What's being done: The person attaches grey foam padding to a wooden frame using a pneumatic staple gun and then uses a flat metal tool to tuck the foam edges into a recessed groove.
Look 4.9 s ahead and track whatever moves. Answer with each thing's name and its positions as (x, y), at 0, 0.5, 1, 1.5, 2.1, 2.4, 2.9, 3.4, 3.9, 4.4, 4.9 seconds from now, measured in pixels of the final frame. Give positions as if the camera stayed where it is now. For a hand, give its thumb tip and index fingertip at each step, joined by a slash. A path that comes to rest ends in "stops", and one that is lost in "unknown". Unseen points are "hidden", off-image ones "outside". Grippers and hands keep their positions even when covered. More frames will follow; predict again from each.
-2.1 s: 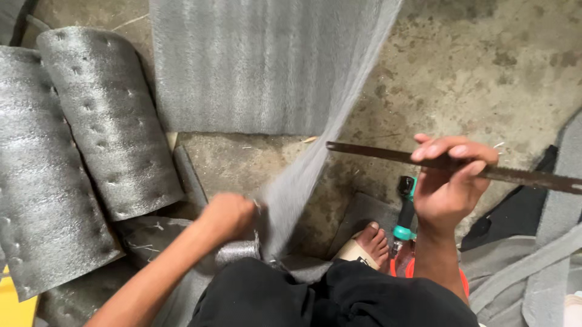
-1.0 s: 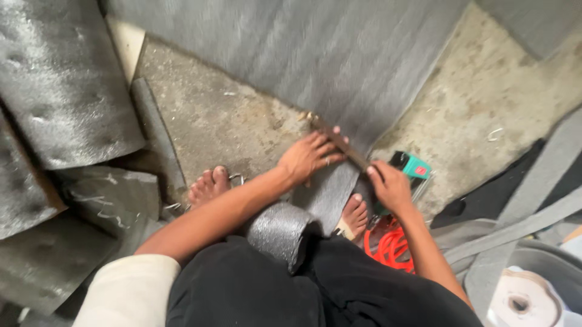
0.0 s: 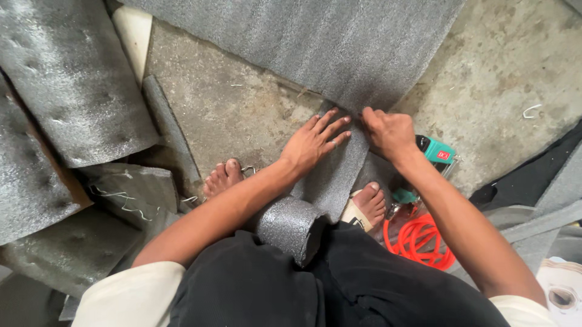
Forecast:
long flat rusty metal blade: (327, 103) (380, 121) (415, 141) (406, 96) (352, 48) (349, 48) (348, 40) (348, 51) (361, 49) (271, 71) (410, 12)
large grey foam sheet: (318, 38) (318, 38) (318, 38) (318, 38) (318, 38) (276, 20) (279, 14) (297, 23) outside outside outside
long grey foam strip: (316, 195) (318, 192) (321, 186) (315, 187) (313, 182) (312, 178) (298, 200) (28, 20) outside outside outside
left hand: (325, 147)/(350, 130) (326, 143)/(351, 126) (323, 143)/(351, 127) (323, 138)/(335, 103) (321, 136)/(324, 118) (323, 130)/(320, 125) (308, 188)/(313, 174) outside outside outside (11, 56)/outside
right hand: (367, 120)/(371, 121) (416, 139)/(414, 135) (448, 162)/(451, 158) (408, 132)/(401, 127) (358, 86)/(348, 85) (354, 88)/(345, 89) (352, 83)/(341, 85) (350, 86)/(339, 86) (363, 89)/(357, 82) (299, 100)/(296, 56) (400, 78)/(401, 59)

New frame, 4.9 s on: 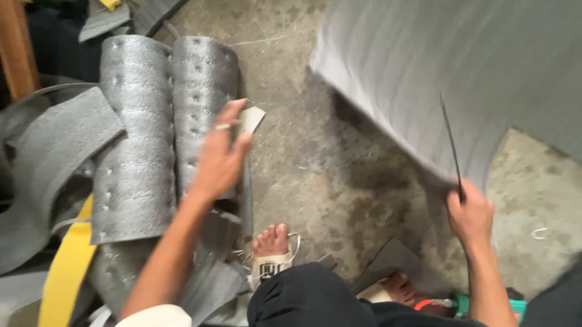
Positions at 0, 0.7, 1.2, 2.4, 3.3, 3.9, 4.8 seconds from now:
long flat rusty metal blade: (454, 153) (423, 134) (477, 78) (451, 95) (459, 95) (465, 56) (506, 205)
large grey foam sheet: (459, 73) (463, 121) (514, 138) (499, 143) (499, 143) (499, 143) (516, 156)
rounded slatted wooden frame: hidden hidden hidden outside (366, 72) (363, 59) (356, 154)
left hand: (245, 135)/(239, 108) (295, 106)/(302, 110) (354, 163)/(333, 159) outside (344, 144)/(373, 130) (342, 110)/(391, 70) (357, 183)/(369, 139)
right hand: (450, 193)/(449, 181) (424, 168)/(427, 165) (450, 103)/(464, 105) (430, 120)/(440, 120) (432, 126)/(444, 126) (452, 87)/(463, 80) (462, 232)/(481, 230)

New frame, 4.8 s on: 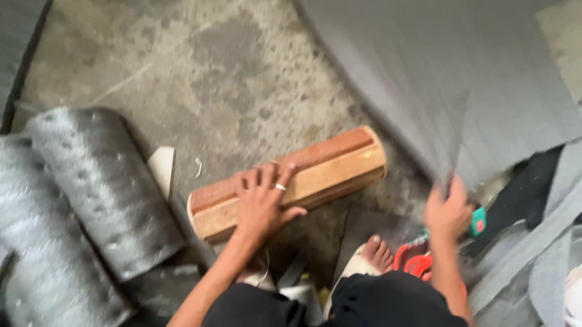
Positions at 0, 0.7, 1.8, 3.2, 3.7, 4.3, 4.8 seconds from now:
long flat rusty metal blade: (455, 150) (355, 69) (328, 219) (363, 214) stops
large grey foam sheet: (446, 77) (447, 72) (377, 97) (344, 91) (336, 89) (351, 92) (363, 88)
rounded slatted wooden frame: (286, 183) (281, 154) (297, 196) (354, 153) (355, 146) (361, 148) (368, 146)
teal pneumatic staple gun with orange hose: (464, 225) (464, 225) (464, 225) (492, 181) (331, 181) (327, 186) (462, 137)
left hand: (304, 209)/(289, 163) (193, 169)/(178, 156) (295, 156)/(285, 141) (277, 125)/(282, 123) (270, 127)/(271, 120) (276, 126)/(274, 121) (328, 124)/(314, 90)
right hand: (430, 185)/(446, 174) (363, 114)/(381, 85) (362, 222)/(352, 209) (485, 178)/(476, 193) (328, 201)/(332, 199) (329, 205)/(335, 204) (468, 139)/(444, 139)

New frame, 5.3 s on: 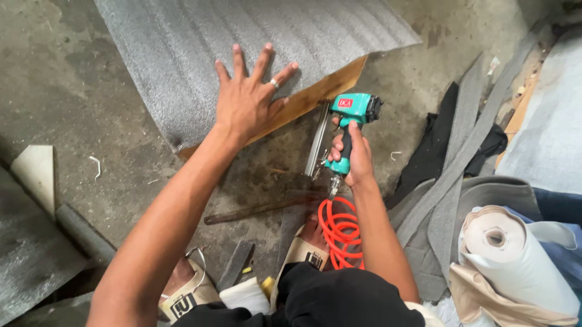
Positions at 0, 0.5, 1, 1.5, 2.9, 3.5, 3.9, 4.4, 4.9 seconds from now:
large grey foam sheet: (250, 45) (227, 21) (228, 29) (235, 34) (242, 22) (236, 27) (232, 25) (235, 33) (211, 54)
rounded slatted wooden frame: (286, 109) (287, 107) (285, 111) (284, 112) (265, 111) (249, 119) (246, 119) (246, 125) (187, 168)
teal pneumatic staple gun with orange hose: (347, 123) (343, 116) (405, 54) (383, 50) (281, 93) (214, 112) (183, 126) (202, 111) (228, 159)
left hand: (288, 100)/(295, 63) (327, 87)/(347, 52) (328, 81)/(347, 58) (325, 81)/(344, 57) (244, 113)/(251, 79) (214, 128)/(215, 100) (203, 137)/(189, 102) (202, 146)/(195, 120) (180, 138)/(152, 118)
right hand: (355, 123)/(335, 121) (346, 118)/(336, 137) (416, 57)/(396, 70) (390, 53)/(383, 73) (313, 88)/(326, 111) (269, 102)/(280, 122) (248, 117)/(257, 132) (262, 98)/(275, 117) (288, 133)/(289, 138)

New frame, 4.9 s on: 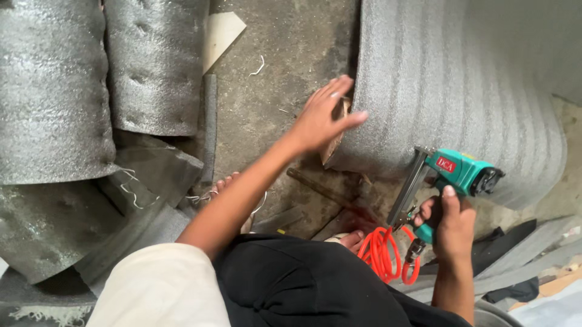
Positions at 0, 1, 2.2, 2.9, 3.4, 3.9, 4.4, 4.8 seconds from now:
large grey foam sheet: (455, 91) (444, 93) (450, 126) (435, 138) (482, 115) (449, 102) (437, 105) (430, 112)
rounded slatted wooden frame: (335, 141) (326, 149) (324, 176) hidden hidden hidden hidden hidden
teal pneumatic staple gun with orange hose: (450, 182) (411, 174) (372, 190) (426, 234) (414, 206) (424, 214) (508, 234) (462, 228)
left hand: (362, 120)/(345, 85) (364, 104)/(339, 118) (351, 141)/(355, 134) (337, 105)/(332, 100) (496, 169)/(500, 162) (515, 163)/(520, 161) (511, 185)/(509, 182) (508, 177)/(502, 177)
right hand: (450, 188)/(433, 189) (407, 186)/(396, 188) (375, 207)/(375, 208) (419, 245)/(412, 247) (403, 219)/(399, 228) (418, 228)/(406, 233) (509, 237)/(488, 225) (459, 232)/(440, 228)

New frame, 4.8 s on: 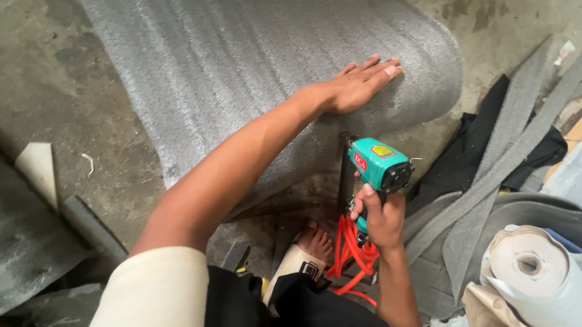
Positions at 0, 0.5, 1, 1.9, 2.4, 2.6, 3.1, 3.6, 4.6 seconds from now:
large grey foam sheet: (268, 77) (284, 75) (286, 75) (287, 85) (289, 91) (289, 85) (282, 75) (279, 69) (256, 16)
rounded slatted wooden frame: hidden hidden hidden hidden hidden hidden (230, 211) (233, 210) (216, 153)
teal pneumatic staple gun with orange hose: (375, 173) (317, 206) (269, 237) (426, 153) (356, 182) (331, 191) (301, 198) (292, 200) (333, 132)
left hand: (389, 74)/(399, 67) (390, 67)/(396, 65) (392, 78)/(400, 66) (373, 115)/(384, 87) (254, 168)/(262, 138) (244, 161)/(250, 136) (216, 135)/(228, 123) (201, 148)/(203, 133) (184, 94)/(193, 116)
right hand: (369, 184)/(358, 185) (311, 229)/(317, 223) (287, 256)/(286, 228) (423, 161)/(409, 162) (351, 196)/(349, 210) (331, 205)/(338, 231) (299, 216)/(315, 228) (296, 219)/(310, 221) (321, 146)/(325, 147)

